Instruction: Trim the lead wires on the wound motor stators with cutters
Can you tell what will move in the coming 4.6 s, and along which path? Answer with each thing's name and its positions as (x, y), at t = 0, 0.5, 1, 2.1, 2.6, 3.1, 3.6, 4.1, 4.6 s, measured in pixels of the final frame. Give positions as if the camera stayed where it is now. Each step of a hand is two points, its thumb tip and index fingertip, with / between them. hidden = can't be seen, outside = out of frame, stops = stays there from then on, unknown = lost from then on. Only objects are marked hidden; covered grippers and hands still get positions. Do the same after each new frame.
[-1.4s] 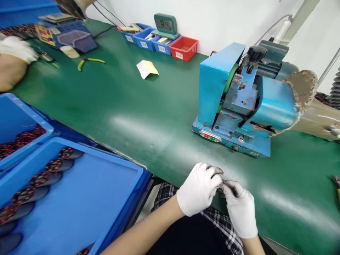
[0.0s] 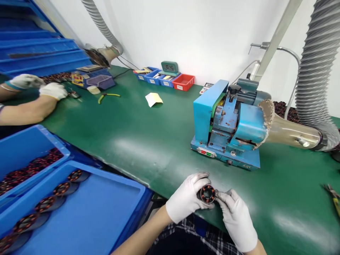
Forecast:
wound motor stator: (208, 194) (215, 220) (221, 207) (212, 193) hidden hidden hidden hidden (209, 188)
yellow-handled cutters: (335, 198) (335, 198) (335, 198) (335, 198) (319, 199) (305, 200) (234, 217) (239, 215) hidden
left hand: (214, 211)/(212, 185) (217, 220)/(225, 203) (220, 214)/(228, 194) (215, 203)/(218, 188) (221, 205)/(224, 191) (218, 197)/(221, 199) (218, 198)/(220, 199) (217, 196)/(221, 197) (207, 198)/(213, 196)
right hand: (221, 197)/(214, 195) (226, 202)/(228, 213) (231, 202)/(229, 212) (222, 193)/(220, 200) unknown

